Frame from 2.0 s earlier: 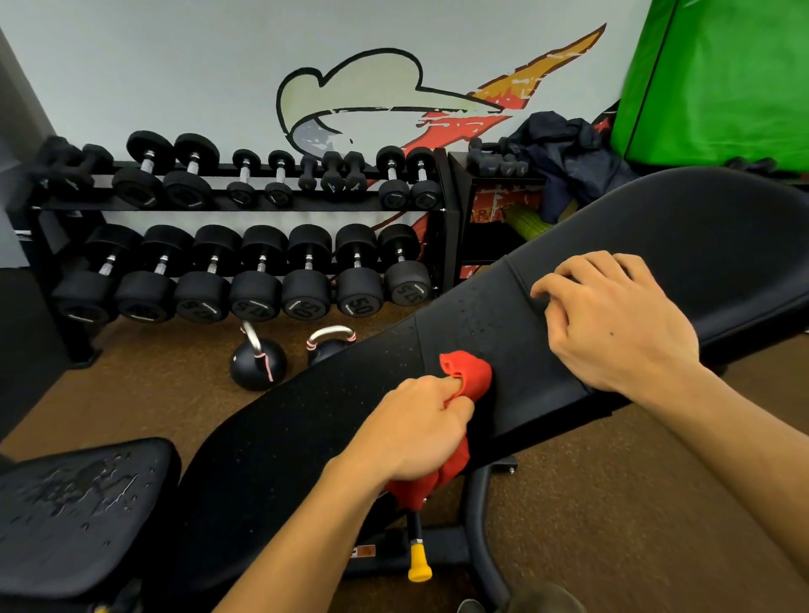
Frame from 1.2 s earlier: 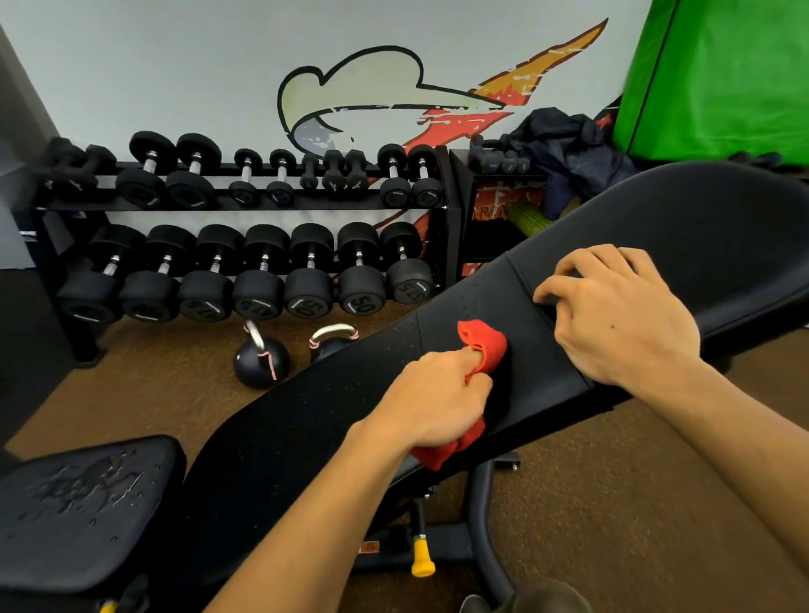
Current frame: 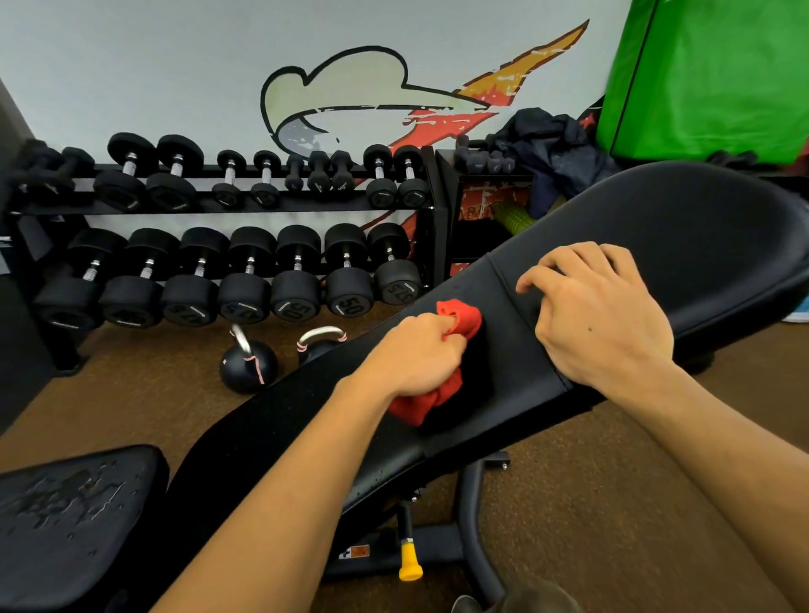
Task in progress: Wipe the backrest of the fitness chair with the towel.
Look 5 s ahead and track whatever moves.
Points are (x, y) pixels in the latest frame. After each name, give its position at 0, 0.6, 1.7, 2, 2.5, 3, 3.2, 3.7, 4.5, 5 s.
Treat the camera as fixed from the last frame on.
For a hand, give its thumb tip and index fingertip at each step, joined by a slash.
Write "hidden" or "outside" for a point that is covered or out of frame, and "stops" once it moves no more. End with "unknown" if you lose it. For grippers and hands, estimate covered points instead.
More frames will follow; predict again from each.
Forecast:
red towel: (447, 360) (494, 360) (387, 350) (393, 344) (397, 355) (419, 315) (430, 309) (444, 302) (436, 323) (433, 333)
left hand: (451, 339)/(446, 355) (500, 350)/(497, 362) (402, 313)/(407, 329) (404, 318)/(407, 323) (406, 323)/(410, 334) (431, 289)/(435, 293) (442, 278)/(447, 292) (460, 268)/(471, 278) (442, 294)/(442, 309) (440, 307)/(438, 320)
right hand: (554, 295)/(533, 284) (549, 297)/(532, 290) (496, 251)/(477, 252) (501, 250)/(494, 252) (500, 247)/(499, 259) (506, 244)/(493, 251) stops

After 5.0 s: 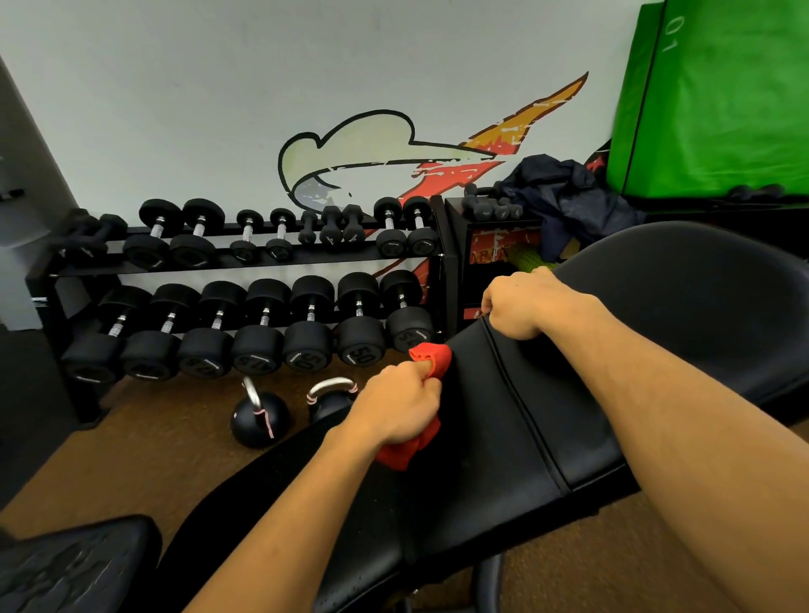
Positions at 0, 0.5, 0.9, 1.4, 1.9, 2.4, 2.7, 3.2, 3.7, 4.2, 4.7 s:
red towel: (420, 411) (437, 421) (411, 459) (419, 518) outside (330, 582) (364, 575) (347, 597) (338, 584) (327, 569) (324, 560)
left hand: (429, 381)/(424, 397) (440, 393)/(433, 413) (414, 424)/(407, 445) (423, 559)/(444, 468) outside/(314, 575) outside/(350, 535) outside/(377, 599) outside outside/(342, 608) (319, 590)/(313, 599) (316, 581)/(317, 585)
right hand: (498, 308)/(487, 311) (494, 307)/(487, 309) (496, 308)/(488, 313) (489, 311)/(484, 318) (467, 319)/(458, 309) (420, 447)/(430, 436) (413, 451)/(438, 452) (411, 451)/(437, 442) (412, 437)/(427, 430) (416, 439)/(434, 420) (414, 439)/(436, 418)

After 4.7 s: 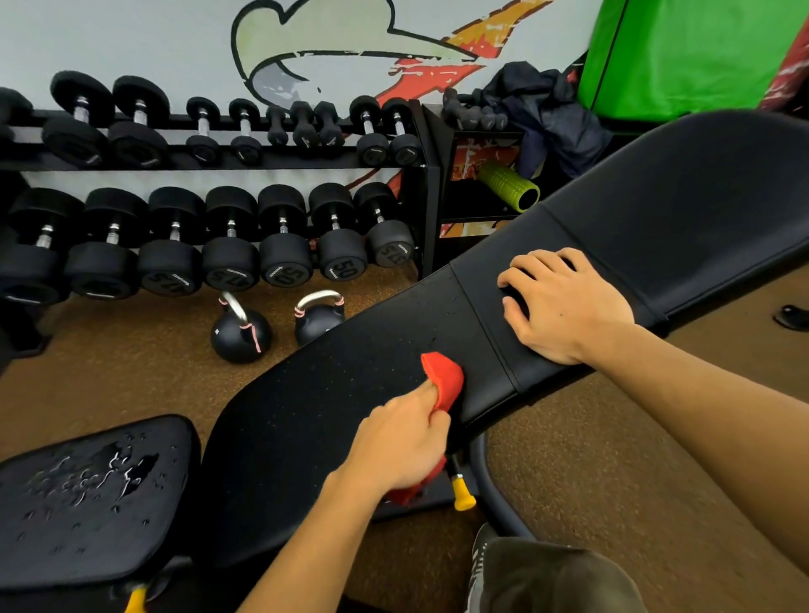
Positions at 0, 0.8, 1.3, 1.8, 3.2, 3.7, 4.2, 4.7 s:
red towel: (441, 398) (464, 376) (459, 365) (454, 353) (435, 331) (424, 331) (403, 336) (384, 345)
left hand: (439, 413)/(437, 417) (465, 385)/(458, 396) (460, 373)/(454, 385) (451, 360)/(446, 371) (439, 339)/(451, 297) (427, 319)/(434, 295) (406, 319)/(415, 302) (386, 322)/(399, 307)
right hand: (510, 299)/(513, 287) (504, 302)/(503, 278) (503, 302)/(501, 277) (501, 299)/(499, 275) (492, 296)/(490, 269) stops

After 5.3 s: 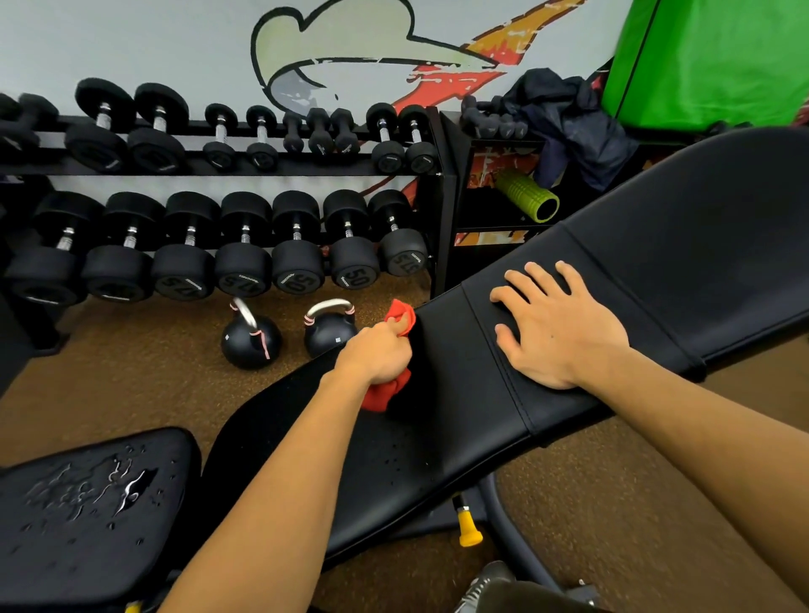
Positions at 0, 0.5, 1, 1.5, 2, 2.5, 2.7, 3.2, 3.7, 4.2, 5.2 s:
red towel: (392, 360) (442, 360) (460, 359) (419, 343) (446, 333) (450, 445) (402, 497) (406, 482) (401, 484) (407, 490) (417, 466)
left hand: (396, 343)/(409, 320) (443, 350)/(456, 317) (461, 369)/(467, 325) (414, 313)/(423, 330) (473, 332)/(453, 323) (442, 396)/(461, 435) (385, 449)/(417, 458) (419, 498)/(400, 447) (414, 501)/(397, 454) (413, 487)/(405, 447) (419, 454)/(424, 445)
right hand: (500, 324)/(497, 290) (500, 323)/(498, 290) (500, 323)/(498, 291) (499, 322)/(496, 288) (499, 322)/(496, 287) (506, 335)/(501, 306) (484, 365)/(486, 353) (482, 363)/(491, 362) stops

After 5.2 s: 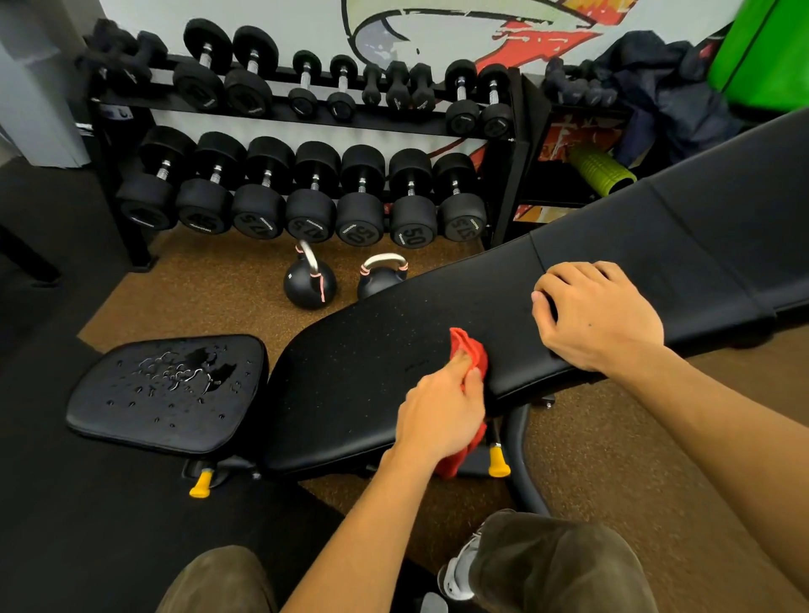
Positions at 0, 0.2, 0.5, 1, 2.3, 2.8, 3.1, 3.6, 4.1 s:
red towel: (469, 379) (427, 389) (470, 369) (464, 373) (440, 289) (437, 301) (432, 279) (435, 343) (417, 408)
left hand: (474, 368)/(477, 366) (432, 365)/(433, 372) (475, 365)/(480, 346) (476, 368)/(482, 346) (455, 288)/(458, 292) (453, 303)/(456, 303) (448, 273)/(448, 278) (453, 344)/(461, 345) (403, 372)/(426, 373)

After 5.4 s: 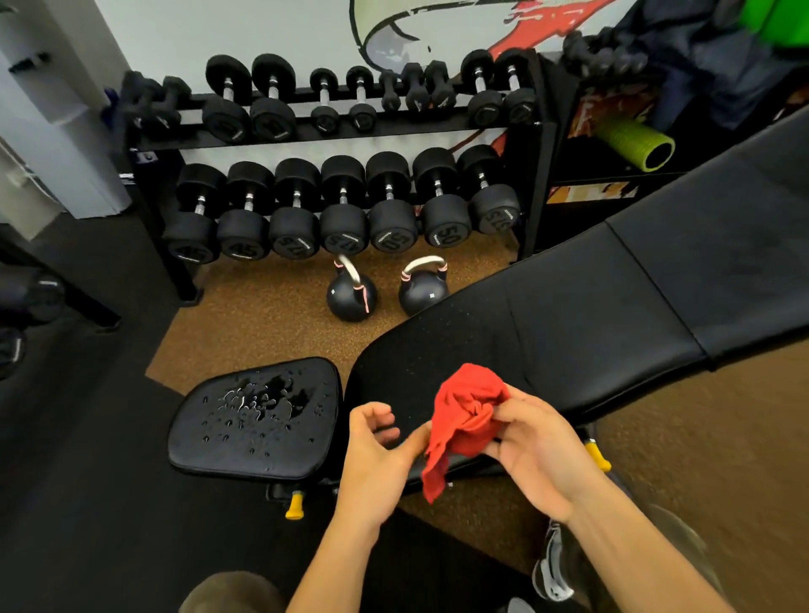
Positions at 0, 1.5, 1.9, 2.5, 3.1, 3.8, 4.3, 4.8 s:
red towel: (463, 415) (516, 357) (514, 355) (537, 333) (535, 328) (494, 303) (496, 289) (486, 283)
left hand: (431, 424)/(400, 410) (533, 354)/(527, 341) (523, 347)/(522, 336) (548, 332)/(546, 320) (545, 328)/(544, 314) (501, 296)/(499, 288) (502, 285)/(502, 278) (493, 279)/(496, 273)
right hand: (484, 419)/(456, 395) (588, 317)/(583, 306) (590, 308)/(586, 303) (594, 316)/(587, 301) (567, 274)/(563, 257) (559, 276)/(557, 253) stops

